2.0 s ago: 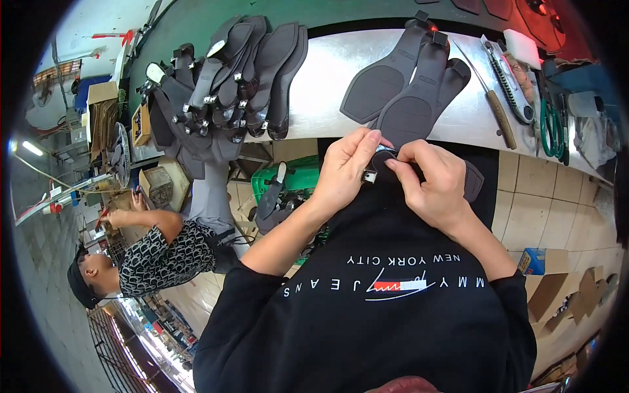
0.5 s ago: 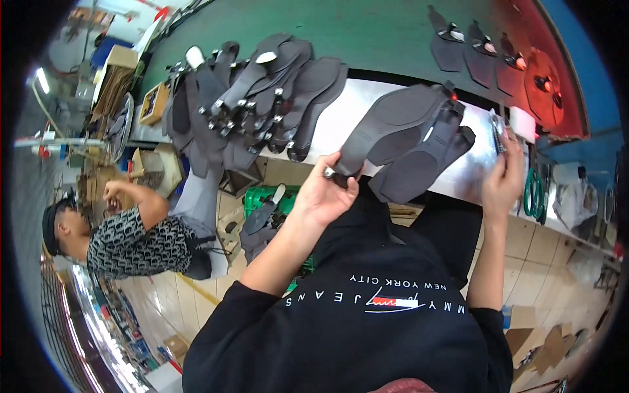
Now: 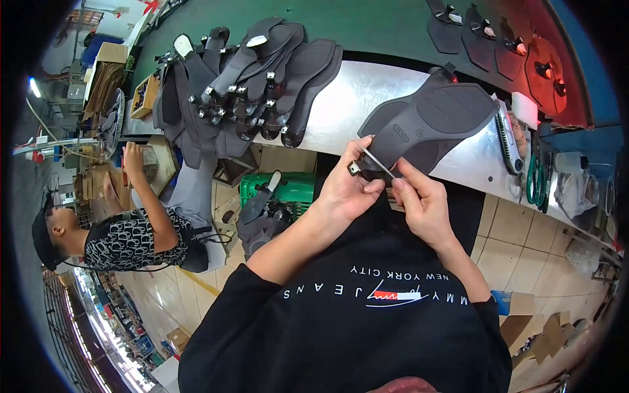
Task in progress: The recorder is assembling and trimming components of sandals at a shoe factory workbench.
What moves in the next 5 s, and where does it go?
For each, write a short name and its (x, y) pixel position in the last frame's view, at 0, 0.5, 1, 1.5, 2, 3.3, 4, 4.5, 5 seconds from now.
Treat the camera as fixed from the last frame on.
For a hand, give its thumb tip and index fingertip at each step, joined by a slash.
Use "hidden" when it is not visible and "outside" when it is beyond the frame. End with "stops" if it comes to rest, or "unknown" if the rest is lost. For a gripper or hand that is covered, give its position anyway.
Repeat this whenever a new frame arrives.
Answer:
dark sandal sole with heel: (428, 120) (427, 142) (418, 145) (369, 82) (347, 49) (195, 38) stops
dark sandal sole with heel: (443, 28) (443, 28) (443, 28) (443, 28) (443, 28) (443, 28) (422, 22) (426, 15) (472, 160)
wooden-handled awl: (391, 177) (391, 193) (392, 184) (390, 182) (370, 193) (417, 165) (471, 126) (478, 132) hidden
left hand: (363, 137)/(373, 141) (339, 130)/(374, 145) (307, 129)/(367, 151) (322, 118)/(364, 132) (288, 94)/(328, 102) (152, 57)/(158, 58) (425, 19)/outside (424, 15)/(421, 4) (420, 155)/(432, 132)
right hand: (396, 184)/(394, 153) (394, 191)/(388, 171) (399, 184)/(391, 184) (393, 191)/(395, 191) (374, 202)/(377, 206) (420, 168)/(418, 177) (475, 142)/(474, 128) (472, 143)/(475, 124) (492, 162)/(487, 135)

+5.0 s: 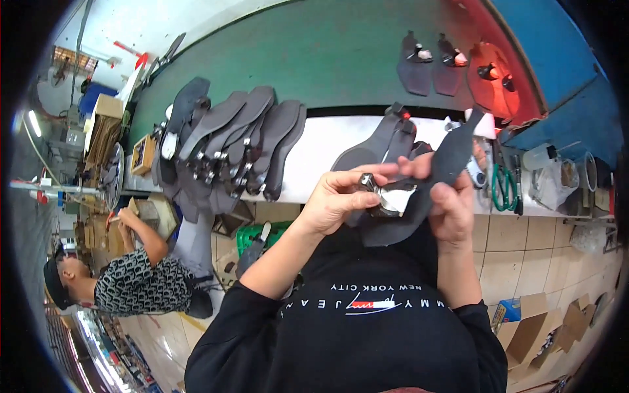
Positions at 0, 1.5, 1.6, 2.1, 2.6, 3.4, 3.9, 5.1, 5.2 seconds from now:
dark sandal sole with heel: (423, 192) (378, 222) (381, 224) (400, 231) (393, 228) (384, 226) (384, 229) (328, 154) (328, 155)
left hand: (375, 197)/(383, 175) (344, 221)/(349, 197) (343, 223)/(350, 199) (344, 227)/(359, 207) (345, 221)/(360, 193) (345, 212)/(357, 188) (340, 206)/(356, 200) (293, 185)/(304, 169) (298, 183)/(308, 173)
right hand: (434, 191)/(430, 167) (379, 236)/(376, 205) (378, 237)/(376, 207) (376, 237)/(373, 209) (374, 233)/(369, 220) (365, 236)/(367, 223) (369, 231)/(374, 220) (447, 170)/(448, 155) (452, 169)/(452, 154)

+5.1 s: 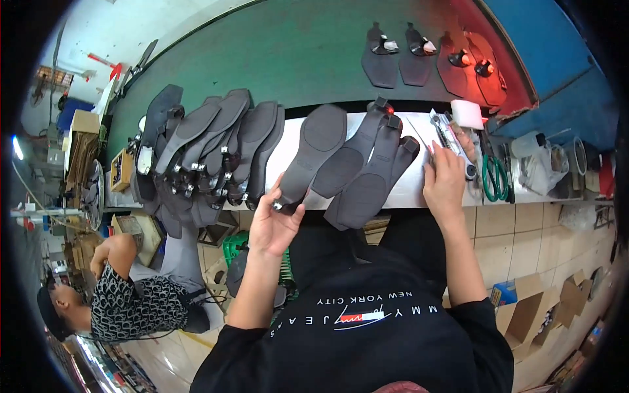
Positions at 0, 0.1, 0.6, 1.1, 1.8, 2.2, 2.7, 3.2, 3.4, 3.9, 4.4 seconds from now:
dark sandal sole with heel: (311, 154) (312, 155) (362, 151) (378, 177) (330, 127) (287, 98) (139, 133) (141, 126) stops
dark sandal sole with heel: (374, 177) (374, 177) (374, 177) (374, 177) (374, 177) (374, 177) (374, 177) (372, 184) (356, 198) (338, 234) (341, 235)
wooden-handled awl: (431, 157) (432, 156) (351, 218) (346, 224) (336, 220) (319, 253) (426, 156) (406, 116) (400, 130) (401, 152) (433, 135)
left hand: (277, 190)/(287, 172) (281, 187)/(291, 176) (319, 182)/(326, 187) (279, 182)/(325, 196) (273, 166)/(313, 178) (240, 148)/(274, 150) (104, 166)/(120, 162) (209, 150)/(202, 137) (352, 188)/(330, 124) (373, 217)/(373, 174) (369, 221)/(371, 177)
right hand: (437, 161)/(437, 146) (442, 161)/(441, 144) (357, 219)/(350, 193) (346, 224)/(337, 208) (344, 230)/(343, 230) (324, 248)/(327, 250) (408, 166)/(411, 152) (403, 128)/(405, 109) (390, 138)/(391, 123) (395, 156)/(380, 152) (437, 139)/(436, 128)

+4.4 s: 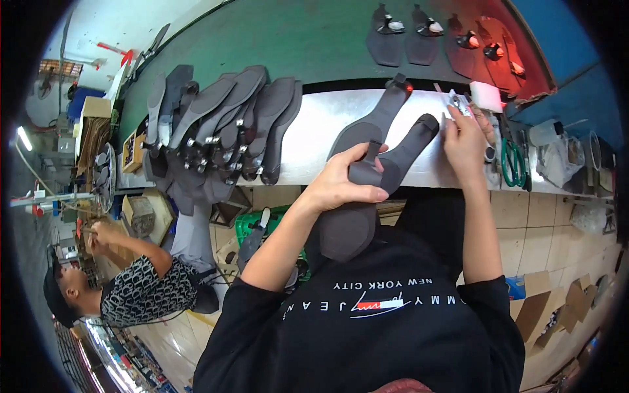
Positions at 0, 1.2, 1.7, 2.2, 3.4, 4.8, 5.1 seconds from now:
dark sandal sole with heel: (354, 206) (334, 223) (339, 227) (339, 229) (336, 233) (233, 156) (142, 131)
wooden-handled awl: (446, 116) (439, 143) stops
utility knife: (470, 123) (390, 197) (385, 203) (383, 203) (380, 211) (466, 133) (460, 121)
left hand: (382, 197)/(384, 154) (364, 227)/(357, 194) (367, 234)/(355, 200) (365, 236)/(355, 204) (357, 248)/(353, 221) (247, 143)/(216, 110) (114, 111)/(107, 129)
right hand: (449, 119)/(449, 109) (389, 204)/(378, 174) (378, 209)/(369, 180) (378, 211)/(369, 185) (378, 222)/(363, 198) (460, 128)/(469, 109) (456, 121)/(461, 102)

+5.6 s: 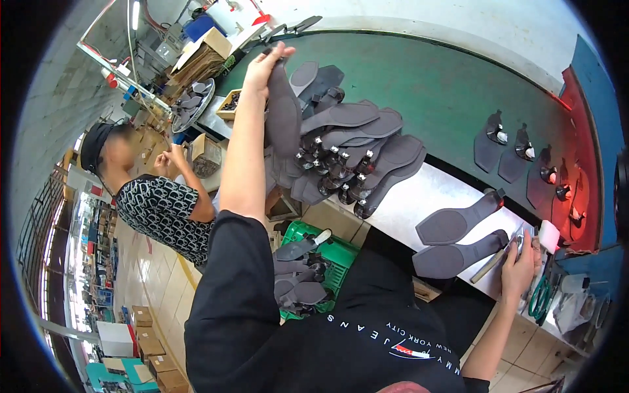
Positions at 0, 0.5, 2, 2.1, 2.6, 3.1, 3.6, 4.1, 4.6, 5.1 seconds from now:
dark sandal sole with heel: (281, 106) (305, 79) stops
dark sandal sole with heel: (459, 220) (459, 220) (413, 280) (412, 282) (401, 288) (394, 292) (393, 292) (396, 294) stops
utility knife: (520, 248) (521, 249) (459, 288) (459, 289) (445, 293) (440, 293) stops
left hand: (275, 43)/(279, 49) (272, 97)/(262, 97) (437, 275)/(445, 257) (432, 285)/(444, 259) (421, 293)/(429, 270) (414, 297)/(424, 270) (414, 298)/(422, 271) (413, 302)/(423, 277) (411, 302)/(421, 279) (408, 305)/(422, 285)
right hand: (517, 244)/(529, 230) (517, 249)/(529, 236) (455, 277)/(457, 251) (453, 279)/(456, 252) (437, 288)/(443, 260) (430, 290)/(437, 265) (429, 291)/(436, 268) (431, 293)/(435, 266) (432, 297)/(435, 268) (429, 300)/(434, 271)

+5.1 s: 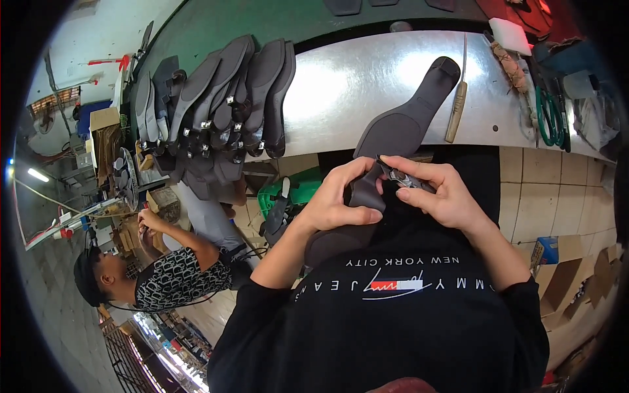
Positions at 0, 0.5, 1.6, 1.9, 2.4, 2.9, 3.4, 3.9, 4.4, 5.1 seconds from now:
dark sandal sole with heel: (352, 218) (354, 217) (350, 208) (359, 207) (374, 203) (374, 205) (377, 198) (139, 102) (170, 90) (170, 90)
dark sandal sole with heel: (412, 112) (412, 112) (412, 112) (412, 112) (412, 112) (412, 112) (412, 112) (412, 112) (400, 124) (366, 171)
utility knife: (410, 182) (419, 177) (413, 168) (413, 152) (419, 141) (418, 143) (417, 134) (491, 128) (450, 67) (437, 126)
left hand: (377, 218)/(382, 182) (377, 204)/(382, 180) (365, 163)/(388, 154) (373, 162)/(392, 142) (381, 158)/(400, 133) (380, 155)/(398, 129) (382, 150)/(393, 123) (133, 128)/(123, 129) (200, 105)/(177, 97) (407, 154)/(393, 127)
right hand: (401, 196)/(385, 159) (407, 180)/(388, 156) (401, 183)/(395, 145) (387, 161)/(387, 148) (392, 147)/(391, 138) (390, 145)/(389, 135) (390, 141)/(387, 131) (485, 97)/(476, 66) (439, 73)/(449, 57) (419, 84)/(408, 84)

